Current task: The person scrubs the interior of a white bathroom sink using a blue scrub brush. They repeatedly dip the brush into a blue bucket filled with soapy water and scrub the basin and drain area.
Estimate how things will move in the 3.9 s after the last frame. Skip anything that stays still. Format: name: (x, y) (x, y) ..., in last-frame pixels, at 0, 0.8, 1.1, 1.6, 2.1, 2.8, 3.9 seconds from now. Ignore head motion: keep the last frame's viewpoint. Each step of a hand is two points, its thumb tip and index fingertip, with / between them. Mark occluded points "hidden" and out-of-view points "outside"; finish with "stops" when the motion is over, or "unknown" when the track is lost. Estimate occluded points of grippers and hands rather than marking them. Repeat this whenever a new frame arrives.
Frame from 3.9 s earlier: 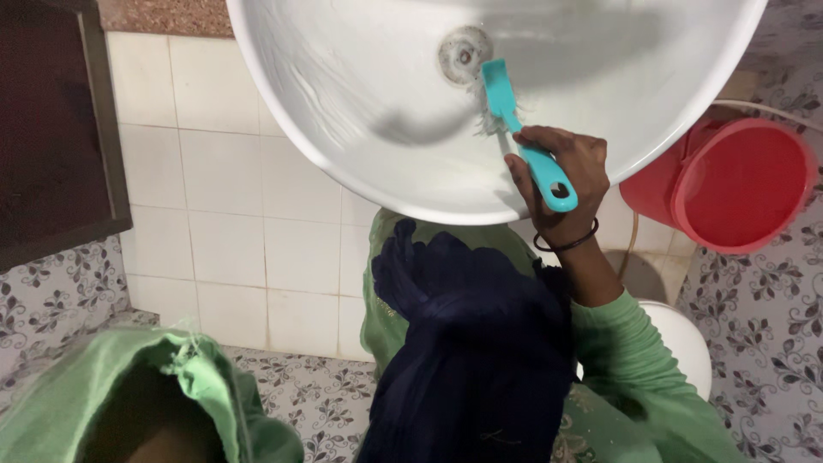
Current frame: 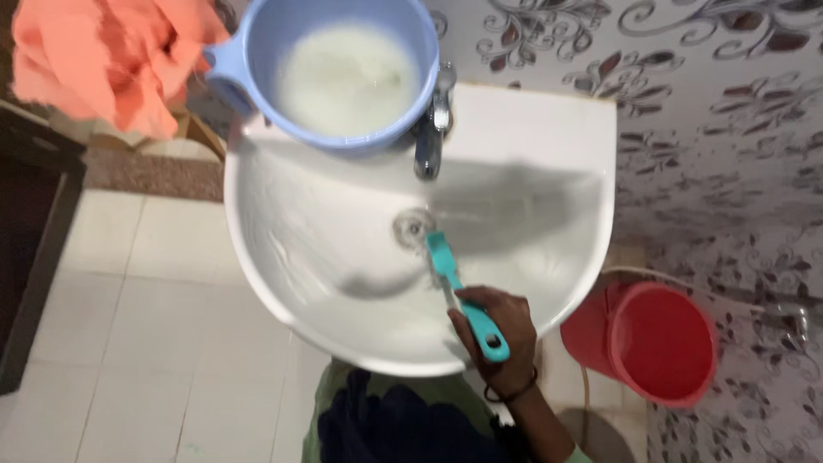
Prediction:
turquoise scrub brush: (460, 293) (448, 301) (445, 288) (412, 334) (398, 365) (319, 262) (411, 270)
right hand: (452, 313)/(461, 295) (482, 335)/(470, 315) (477, 321)/(464, 296) (469, 348)/(443, 333) (449, 391)/(422, 367) (378, 312)/(347, 287) (437, 289)/(418, 278)

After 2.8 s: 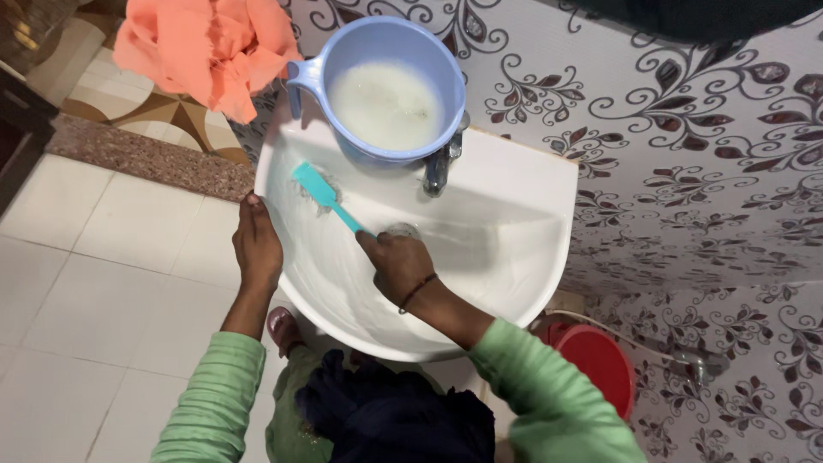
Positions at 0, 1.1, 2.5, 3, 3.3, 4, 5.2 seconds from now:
turquoise scrub brush: (343, 215) (410, 245) (356, 298) (383, 321) (349, 221) (359, 256) (394, 289)
left hand: (253, 198)/(260, 191) (254, 202)/(262, 196) (225, 197)/(263, 178) (256, 192)/(264, 186) (263, 192)/(264, 186) stops
right hand: (385, 267)/(362, 241) (429, 264)/(414, 253) (417, 330)/(379, 299) (454, 349)/(412, 328) (393, 272)/(369, 249) (409, 290)/(380, 272) (435, 319)/(415, 304)

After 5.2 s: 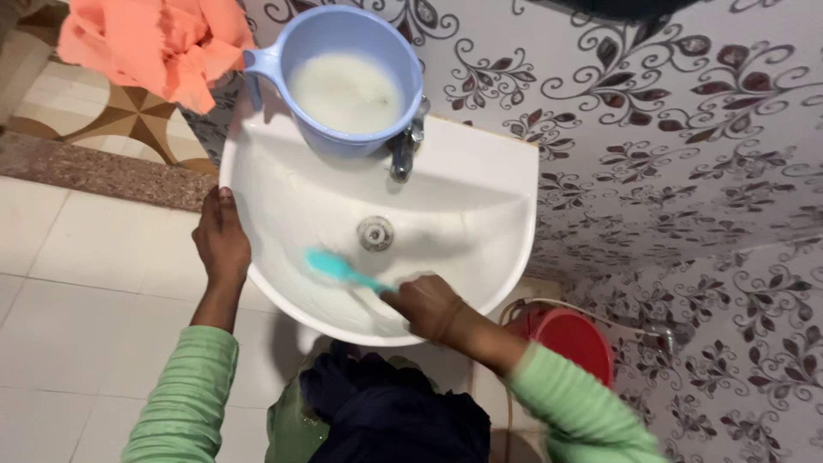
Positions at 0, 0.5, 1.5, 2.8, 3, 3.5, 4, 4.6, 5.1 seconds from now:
turquoise scrub brush: (365, 280) (349, 238) (312, 205) (361, 288) (340, 272) (312, 228) (425, 223) (421, 252) (397, 239)
right hand: (407, 307)/(387, 293) (379, 266)/(367, 260) (371, 244)/(345, 226) (420, 315)/(384, 299) (401, 294)/(366, 275) (378, 269)/(346, 252) (456, 244)/(435, 233) (452, 274)/(439, 268) (427, 269)/(419, 265)

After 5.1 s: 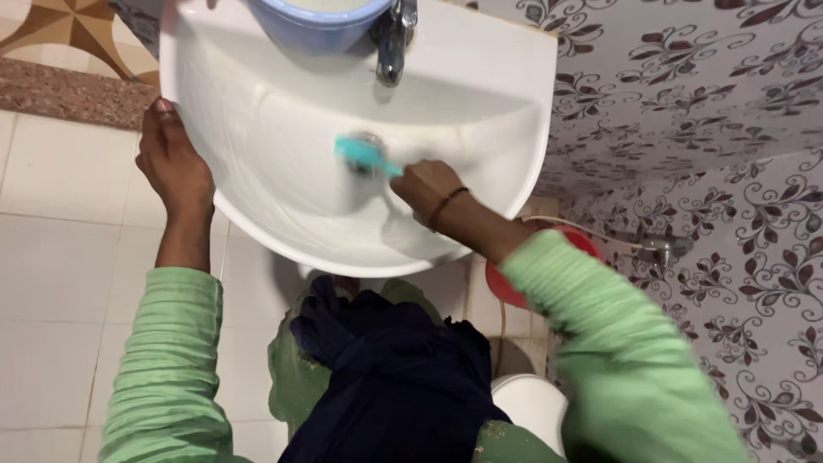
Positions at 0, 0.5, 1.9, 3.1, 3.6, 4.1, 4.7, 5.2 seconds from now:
turquoise scrub brush: (388, 168) (417, 205) (305, 168) (327, 143) (306, 143) (388, 201) (490, 189) (472, 180)
right hand: (422, 203)/(413, 198) (448, 227)/(436, 222) (373, 215)/(336, 196) (376, 178)/(355, 168) (361, 188)/(333, 168) (416, 226)/(399, 218) (504, 234)/(503, 228) (489, 231)/(482, 214)

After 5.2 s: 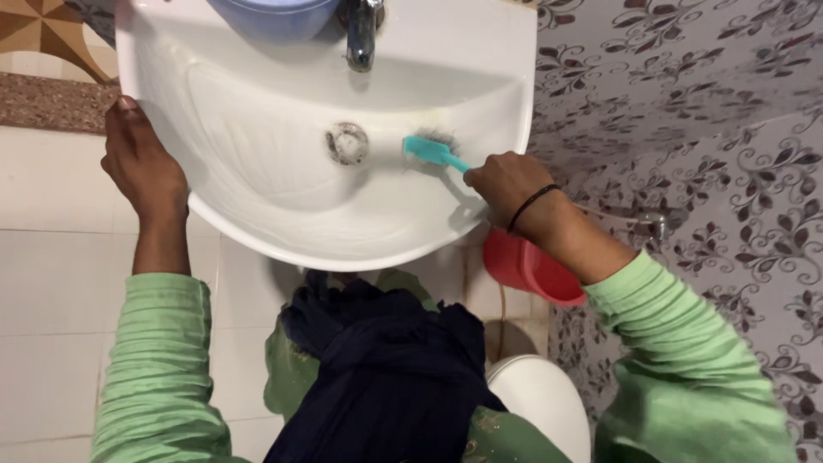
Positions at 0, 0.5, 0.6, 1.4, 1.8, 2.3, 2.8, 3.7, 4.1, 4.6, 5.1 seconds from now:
turquoise scrub brush: (459, 165) (395, 190) (463, 145) (380, 209) (475, 185) (268, 136) (390, 147) (202, 122) (377, 151) (291, 216) (288, 237)
left hand: (125, 103)/(145, 101) (124, 102)/(134, 99) (125, 106)/(135, 103) (133, 96)/(139, 92) (159, 78)/(121, 55) (144, 66)/(113, 46) (157, 67)/(129, 49) (96, 53)/(127, 49) (110, 59)/(126, 55) (102, 52)/(124, 49) (99, 53)/(121, 48)
right hand: (480, 216)/(472, 199) (430, 220)/(406, 196) (478, 193)/(461, 174) (408, 250)/(391, 222) (493, 227)/(488, 205) (336, 179)/(314, 156) (417, 163)/(412, 153) (246, 182)/(242, 156) (386, 180)/(379, 165) (324, 253)/(315, 232) (328, 277)/(313, 253)

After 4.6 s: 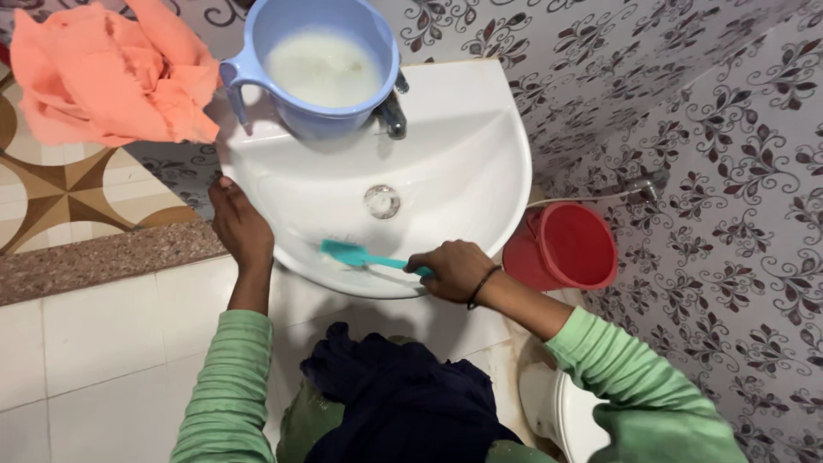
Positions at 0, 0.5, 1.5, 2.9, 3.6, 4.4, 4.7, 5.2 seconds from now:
turquoise scrub brush: (383, 261) (389, 276) (345, 241) (327, 215) (489, 160) (502, 181) (527, 168) (529, 161)
right hand: (420, 280)/(404, 268) (432, 296)/(412, 283) (396, 262)/(383, 251) (363, 244)/(349, 229) (491, 184)/(490, 185) (511, 203)/(508, 203) (542, 192)/(536, 188) (552, 175)/(543, 164)

